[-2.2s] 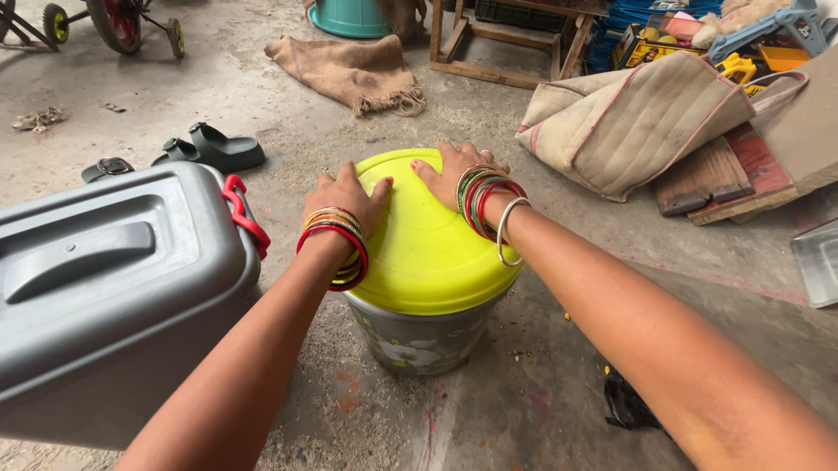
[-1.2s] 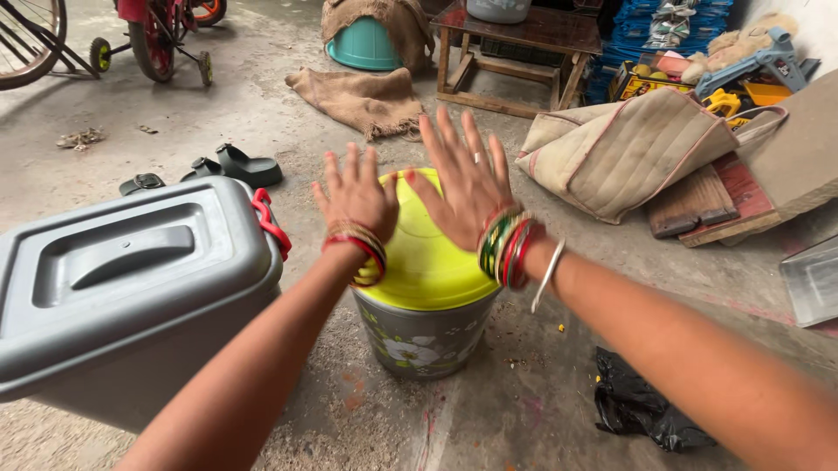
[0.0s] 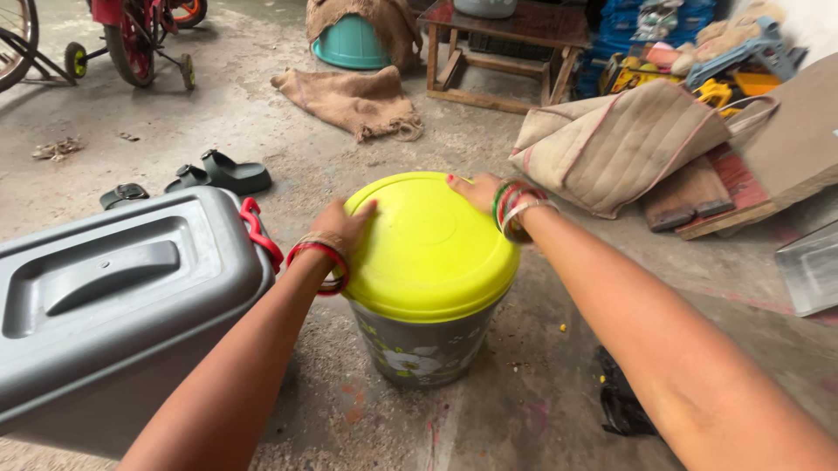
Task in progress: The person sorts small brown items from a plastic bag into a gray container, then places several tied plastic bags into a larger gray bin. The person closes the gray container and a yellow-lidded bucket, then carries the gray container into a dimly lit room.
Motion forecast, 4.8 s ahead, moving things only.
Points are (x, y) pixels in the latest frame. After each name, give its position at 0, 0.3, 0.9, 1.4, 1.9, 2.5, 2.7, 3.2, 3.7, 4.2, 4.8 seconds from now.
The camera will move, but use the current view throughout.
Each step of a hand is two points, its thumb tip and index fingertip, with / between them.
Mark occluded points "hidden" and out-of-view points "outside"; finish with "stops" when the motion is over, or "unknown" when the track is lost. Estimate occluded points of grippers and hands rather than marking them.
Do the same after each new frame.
black plastic bag: (626, 399) (626, 399) (626, 399) (626, 399) (626, 399) (626, 399) outside (558, 294) (590, 354) stops
left hand: (381, 205)/(348, 205) (356, 195)/(327, 222) (355, 206)/(332, 207) (424, 232)/(384, 195) (417, 173)/(411, 177) (481, 306)/(494, 292) (485, 354)/(498, 347) (499, 349)/(514, 333) (474, 257)/(477, 219) (316, 209)/(272, 164) (303, 219)/(291, 184)
right hand: (443, 179)/(470, 186) (452, 173)/(481, 199) (388, 241)/(418, 178) (457, 208)/(480, 188) (454, 263)/(493, 221) (503, 311)/(512, 296) (557, 437)/(566, 426) (574, 356)/(588, 309) (474, 273)/(490, 213) (411, 220)/(426, 175) (401, 288)/(374, 247)

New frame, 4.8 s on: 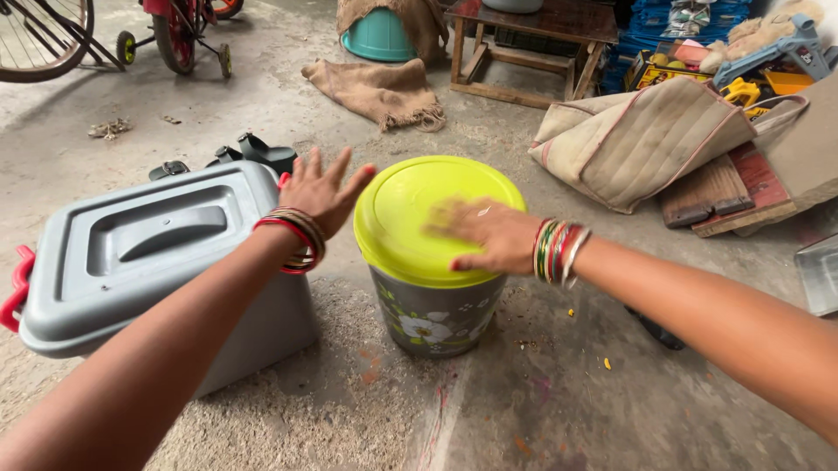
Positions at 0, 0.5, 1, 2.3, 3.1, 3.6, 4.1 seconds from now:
gray lidded container with red latches: (168, 259) (168, 259) (168, 259) (168, 259) outside outside outside
left hand: (367, 185)/(356, 153) (384, 193)/(357, 199) (333, 265)/(292, 237) (250, 296)/(228, 312) outside outside outside
right hand: (458, 256)/(432, 216) (457, 212)/(487, 195) (405, 291)/(439, 247) (346, 326)/(380, 307) (144, 309)/(204, 332) (124, 313)/(181, 344) (141, 326)/(230, 327)

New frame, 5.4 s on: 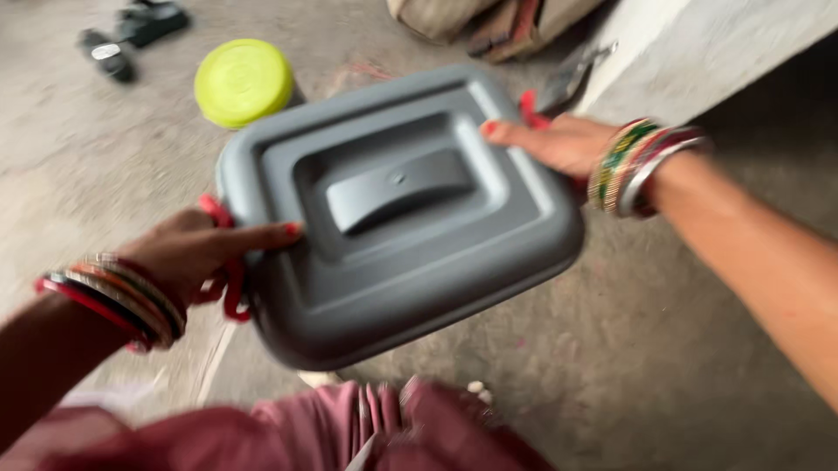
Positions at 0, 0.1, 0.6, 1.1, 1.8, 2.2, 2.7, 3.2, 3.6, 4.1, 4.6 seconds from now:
gray lidded container with red latches: (399, 207) (423, 199) (411, 191) (420, 193) (375, 224) (268, 254) (247, 234) (393, 171) (575, 123) (764, 107) (801, 133)
left hand: (292, 237)/(260, 273) (293, 233)/(255, 269) (261, 236)/(226, 288) (298, 228)/(238, 272) (278, 266)/(262, 302) (191, 272)/(197, 253) (240, 176)/(244, 183) (358, 74)/(356, 99) (483, 57)/(447, 89) (620, 68)/(584, 110) (676, 105)/(633, 162)
right hand: (488, 129)/(527, 158) (518, 107)/(552, 163) (523, 71)/(558, 138) (507, 102)/(540, 160) (478, 132)/(529, 167) (416, 173)/(482, 208) (431, 186)/(489, 221) (565, 141)/(570, 205) (709, 85)/(742, 141) outside (685, 142)/(749, 78)

